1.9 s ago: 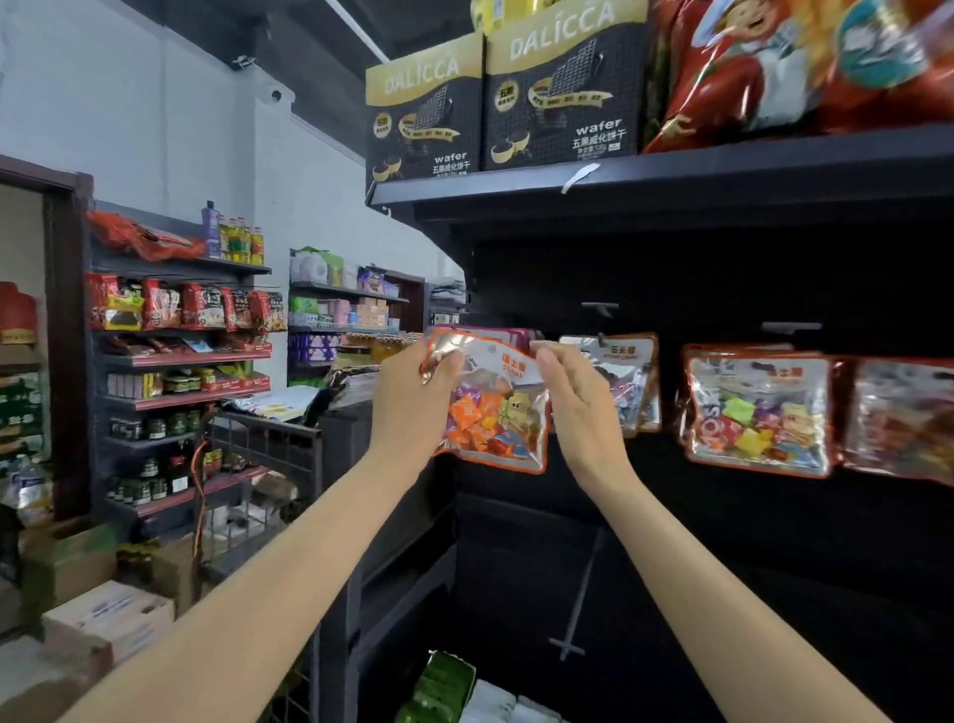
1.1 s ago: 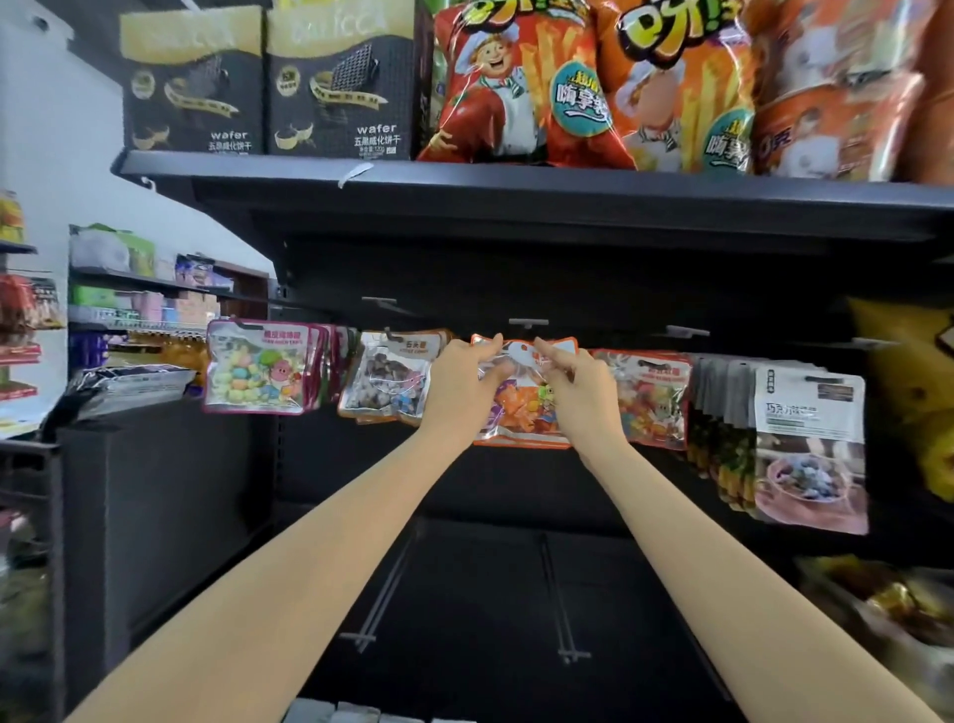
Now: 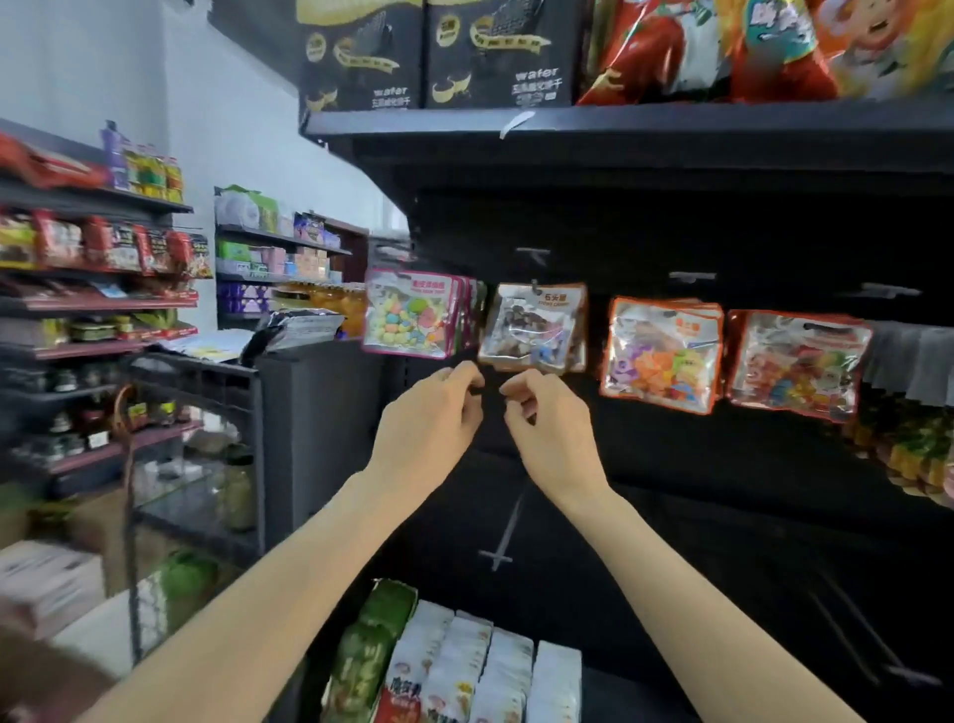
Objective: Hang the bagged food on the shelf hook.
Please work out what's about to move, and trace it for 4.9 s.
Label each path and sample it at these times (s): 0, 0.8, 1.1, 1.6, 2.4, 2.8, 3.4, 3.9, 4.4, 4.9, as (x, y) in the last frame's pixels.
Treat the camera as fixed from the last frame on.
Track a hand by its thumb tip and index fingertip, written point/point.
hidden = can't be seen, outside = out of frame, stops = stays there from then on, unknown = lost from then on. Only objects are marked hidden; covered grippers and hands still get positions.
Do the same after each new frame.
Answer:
green-edged candy ball bag: hidden hidden hidden hidden outside outside outside outside outside (23, 674)
left hand: (480, 393)/(484, 377) outside outside outside outside outside outside outside outside outside
right hand: (510, 399)/(501, 382) outside outside outside outside outside outside outside outside (25, 683)/(7, 639)

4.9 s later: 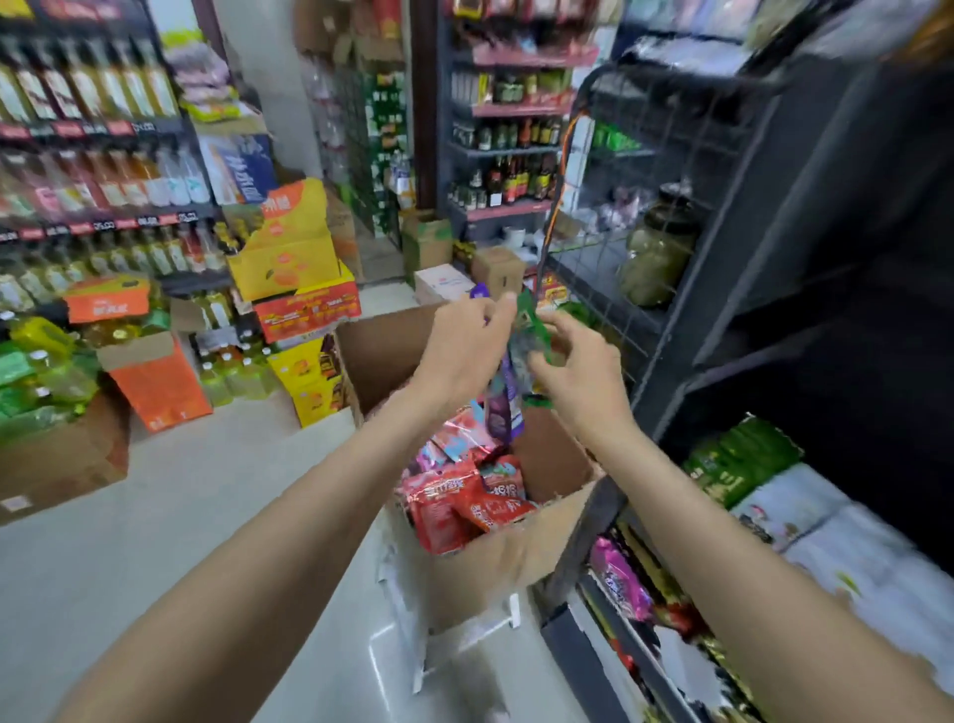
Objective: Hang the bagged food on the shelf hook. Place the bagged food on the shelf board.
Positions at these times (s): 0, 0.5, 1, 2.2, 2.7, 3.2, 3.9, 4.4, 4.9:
green-edged candy ball bag: (529, 346) (897, 262) outside outside outside outside outside outside outside
purple juice candy pouch: (501, 395) (952, 431) outside outside outside outside outside outside outside
left hand: (512, 292)/(501, 341) (883, 118)/(804, 196) outside outside outside outside outside outside outside
right hand: (530, 353)/(521, 313) (952, 244)/outside outside outside outside outside outside outside outside

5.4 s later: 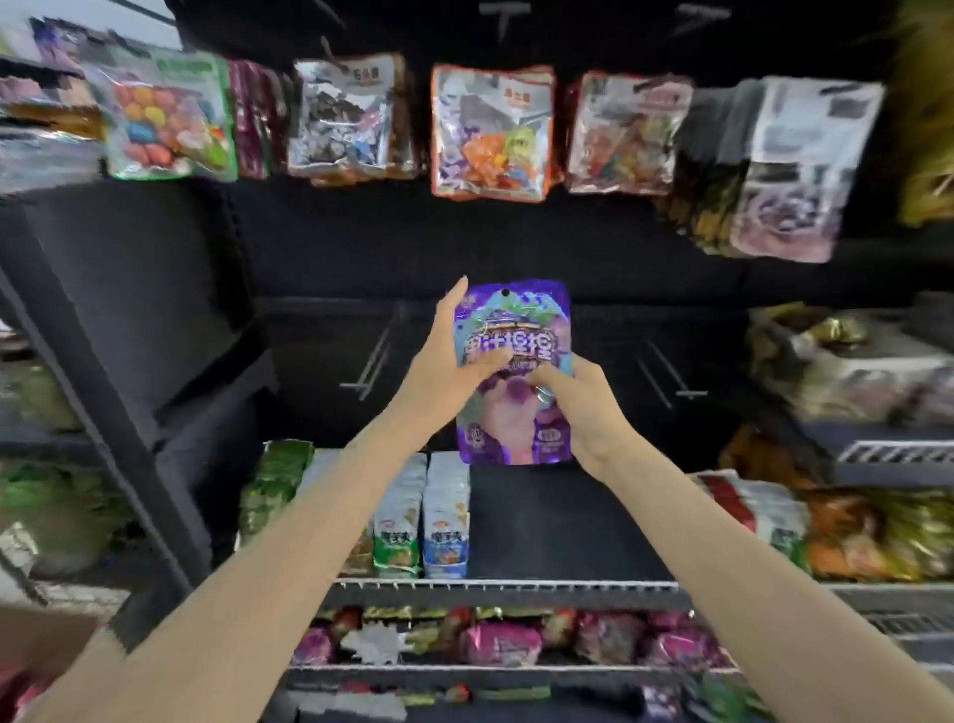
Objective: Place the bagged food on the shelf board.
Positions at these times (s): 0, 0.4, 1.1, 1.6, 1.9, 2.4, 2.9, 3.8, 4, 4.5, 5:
purple juice candy pouch: (514, 373) (666, 452) (640, 465) (635, 446) (614, 393) (606, 363) stops
left hand: (513, 353)/(472, 277) (692, 448)/(664, 373) (672, 459)/(634, 396) (649, 442)/(631, 384) (624, 379)/(620, 350) (604, 367)/(604, 320) (553, 448)/(548, 440) outside outside outside outside
right hand: (528, 381)/(519, 378) (710, 419)/(705, 424) (692, 415)/(687, 397) (685, 405)/(674, 381) (654, 382)/(647, 345) (641, 364)/(636, 327) (579, 460)/(562, 458) outside outside outside outside

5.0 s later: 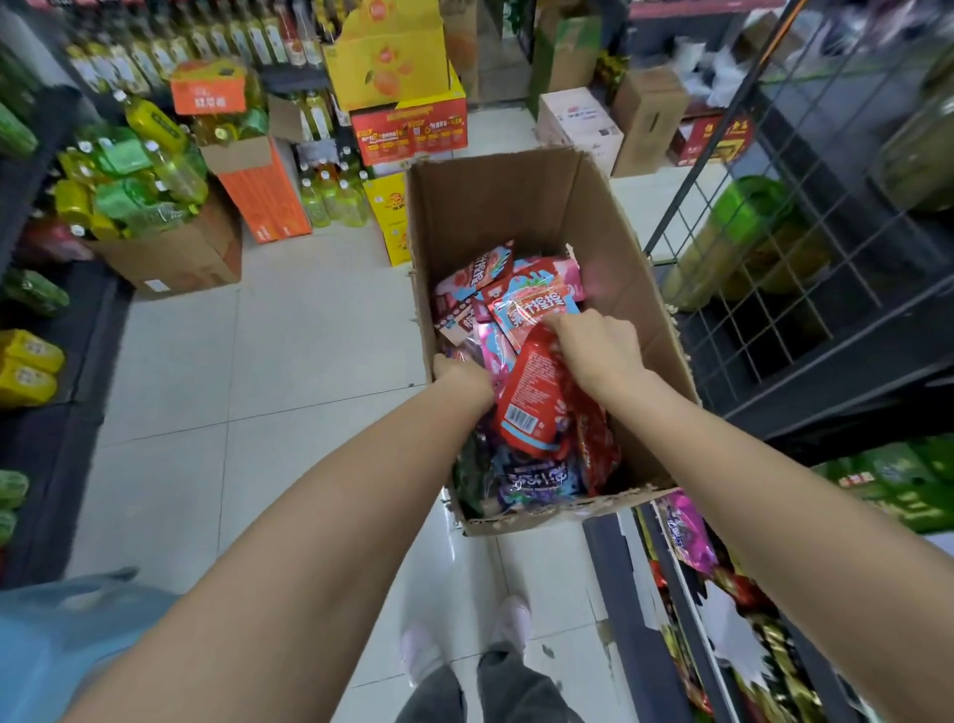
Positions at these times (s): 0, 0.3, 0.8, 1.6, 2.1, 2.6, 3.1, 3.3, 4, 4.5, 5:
green-edged candy ball bag: (471, 477) (477, 483) (491, 383) outside hidden hidden hidden hidden hidden hidden hidden
red juice candy pouch: (534, 391) (537, 394) (550, 353) outside hidden hidden hidden hidden hidden hidden hidden
left hand: (488, 394)/(478, 372) (484, 407)/(477, 381) (485, 322)/(483, 309) unknown
right hand: (547, 331)/(540, 313) (549, 336)/(539, 317) (563, 311)/(557, 276) unknown

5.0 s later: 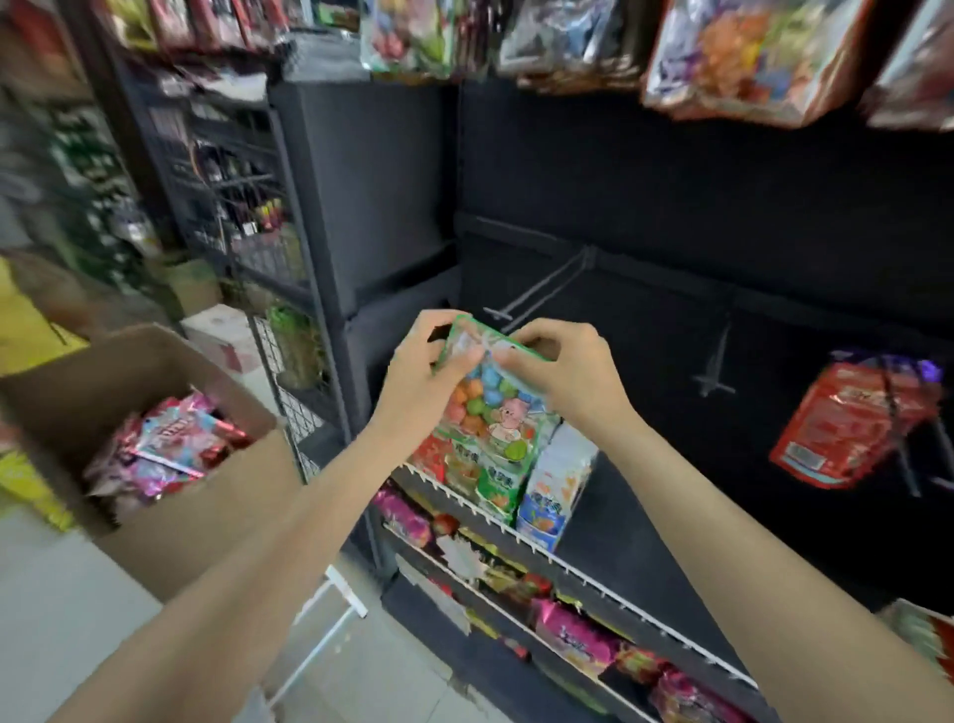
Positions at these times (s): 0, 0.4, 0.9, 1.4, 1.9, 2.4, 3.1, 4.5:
green-edged candy ball bag: (492, 400) (372, 132) outside outside outside (410, 17) stops
left hand: (477, 346)/(475, 323) (343, 66)/(324, 19) outside outside outside outside (229, 149)/(244, 138) (163, 469)/(161, 488)
right hand: (496, 353)/(501, 357) (377, 89)/(371, 29) outside outside outside outside (263, 140)/(254, 139) (203, 459)/(197, 461)

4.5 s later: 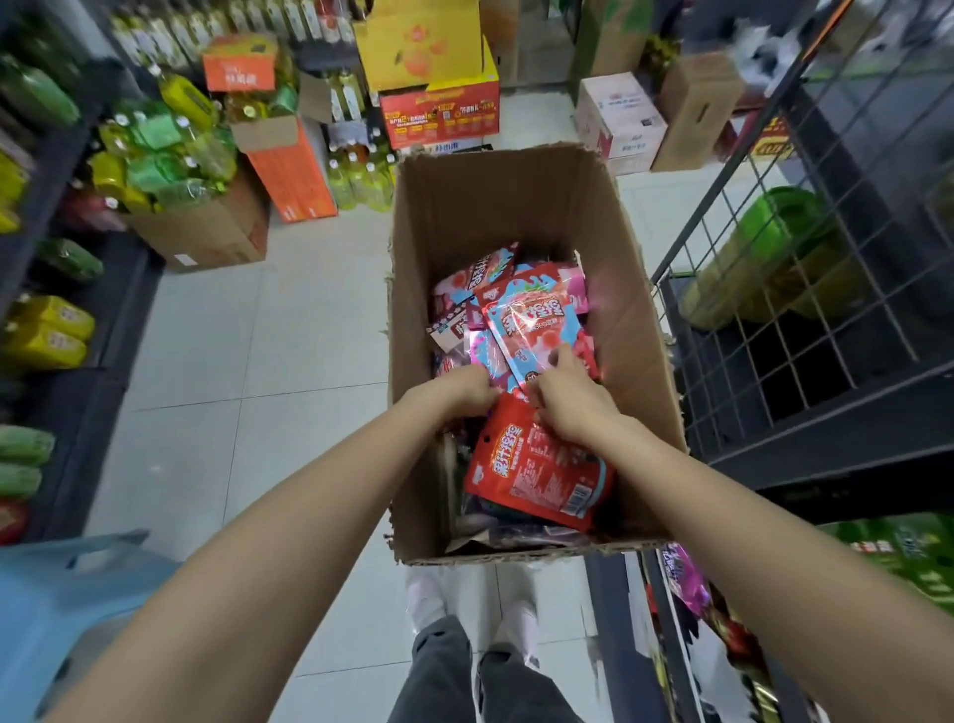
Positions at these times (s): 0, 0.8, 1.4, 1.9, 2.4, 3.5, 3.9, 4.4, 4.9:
red juice candy pouch: (537, 465) (567, 272) (890, 452) hidden hidden hidden hidden hidden hidden
purple juice candy pouch: hidden (492, 317) (570, 372) hidden hidden hidden hidden hidden hidden
left hand: (500, 388)/(487, 397) (496, 318)/(482, 307) (543, 315)/(561, 313) unknown
right hand: (543, 403)/(537, 400) (614, 250)/(616, 255) outside unknown

